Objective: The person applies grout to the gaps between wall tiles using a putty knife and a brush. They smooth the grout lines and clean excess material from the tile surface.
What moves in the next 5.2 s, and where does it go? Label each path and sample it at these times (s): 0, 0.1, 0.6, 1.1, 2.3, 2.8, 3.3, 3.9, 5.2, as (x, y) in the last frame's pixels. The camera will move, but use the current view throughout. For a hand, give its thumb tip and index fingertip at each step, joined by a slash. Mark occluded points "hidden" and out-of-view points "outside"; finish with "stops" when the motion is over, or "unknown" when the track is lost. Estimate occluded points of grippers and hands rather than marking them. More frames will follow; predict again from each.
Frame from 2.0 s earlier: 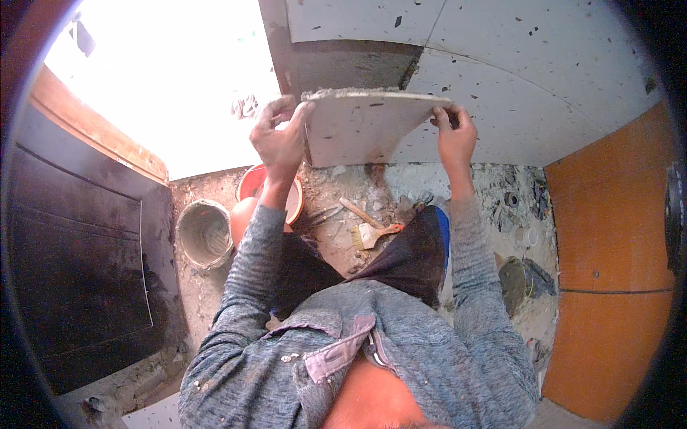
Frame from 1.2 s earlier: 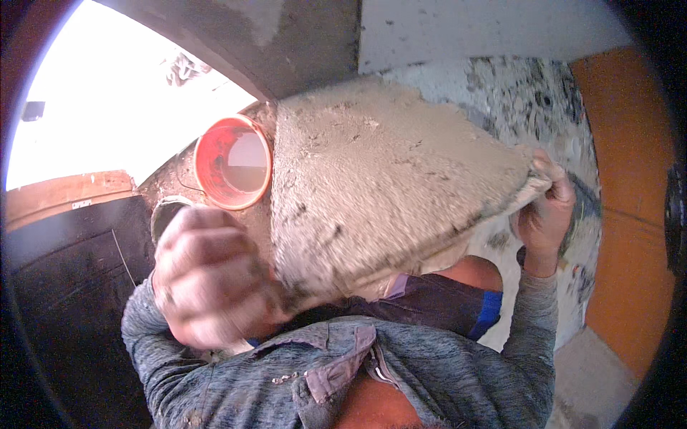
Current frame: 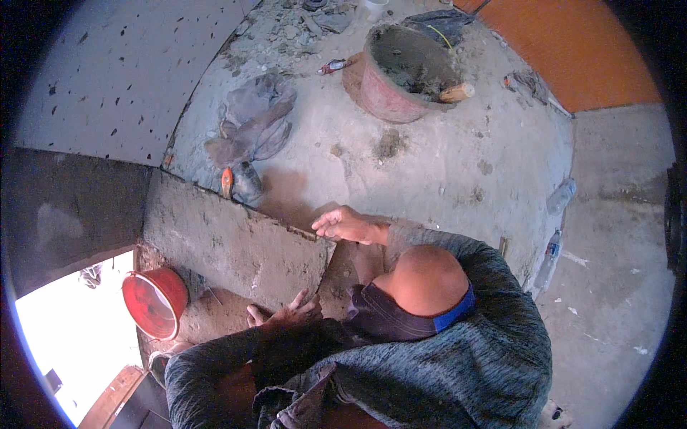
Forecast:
left hand: (289, 315)/(309, 304) (295, 313)/(310, 302) (309, 316)/(322, 302) (206, 136)/(176, 123) unknown
right hand: (321, 234)/(313, 230) (318, 235)/(311, 231) (338, 161)/(335, 160) (424, 85)/(424, 79) (32, 193)/(34, 208) unknown

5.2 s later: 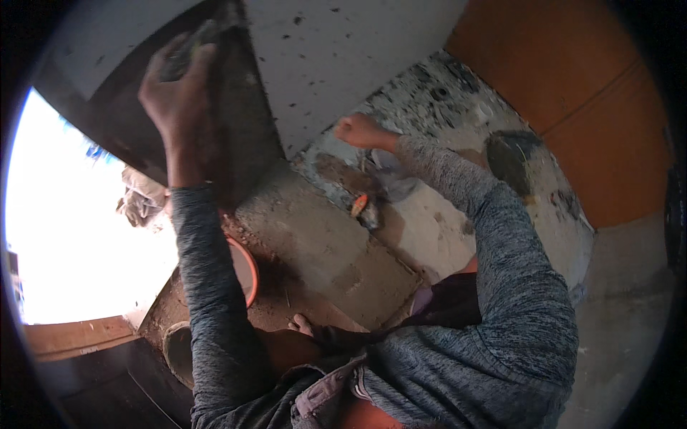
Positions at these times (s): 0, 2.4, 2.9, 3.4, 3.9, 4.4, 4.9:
putty knife with yellow-grey handle: (199, 43) hidden hidden hidden (198, 53) (209, 53) (218, 56)
small tile shard: hidden hidden hidden hidden (351, 17) outside outside
right hand: (339, 134)/(343, 138) (405, 123)/(404, 120) (409, 115)/(411, 113) (408, 107)/(416, 104) (357, 16)/(350, 10) outside outside

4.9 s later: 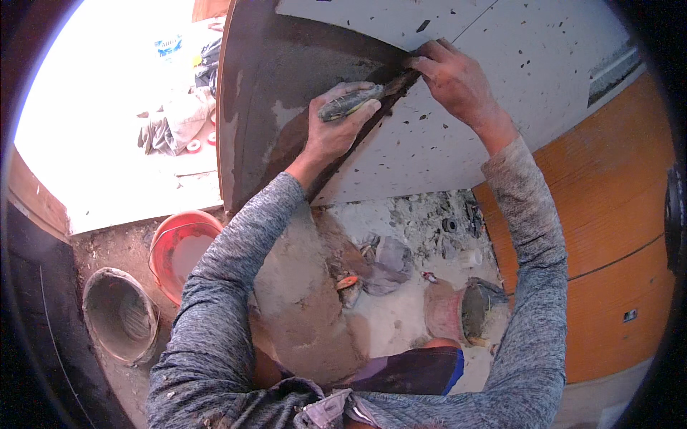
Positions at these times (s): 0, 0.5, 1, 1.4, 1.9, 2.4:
putty knife with yellow-grey handle: (367, 95) (364, 97) (362, 99) (363, 100) (365, 94) (396, 119)
small tile shard: (411, 57) (414, 56) (420, 59) (424, 67) (427, 63) hidden
left hand: (376, 106)/(370, 89) (371, 111)/(367, 93) (368, 108)/(366, 94) (370, 113)/(370, 96) (369, 106)/(365, 90) (389, 137)/(387, 100)
right hand: (426, 68)/(414, 63) (429, 70)/(416, 63) (430, 70)/(415, 64) (437, 71)/(424, 65) (444, 98)/(443, 86) (404, 89)/(395, 92)

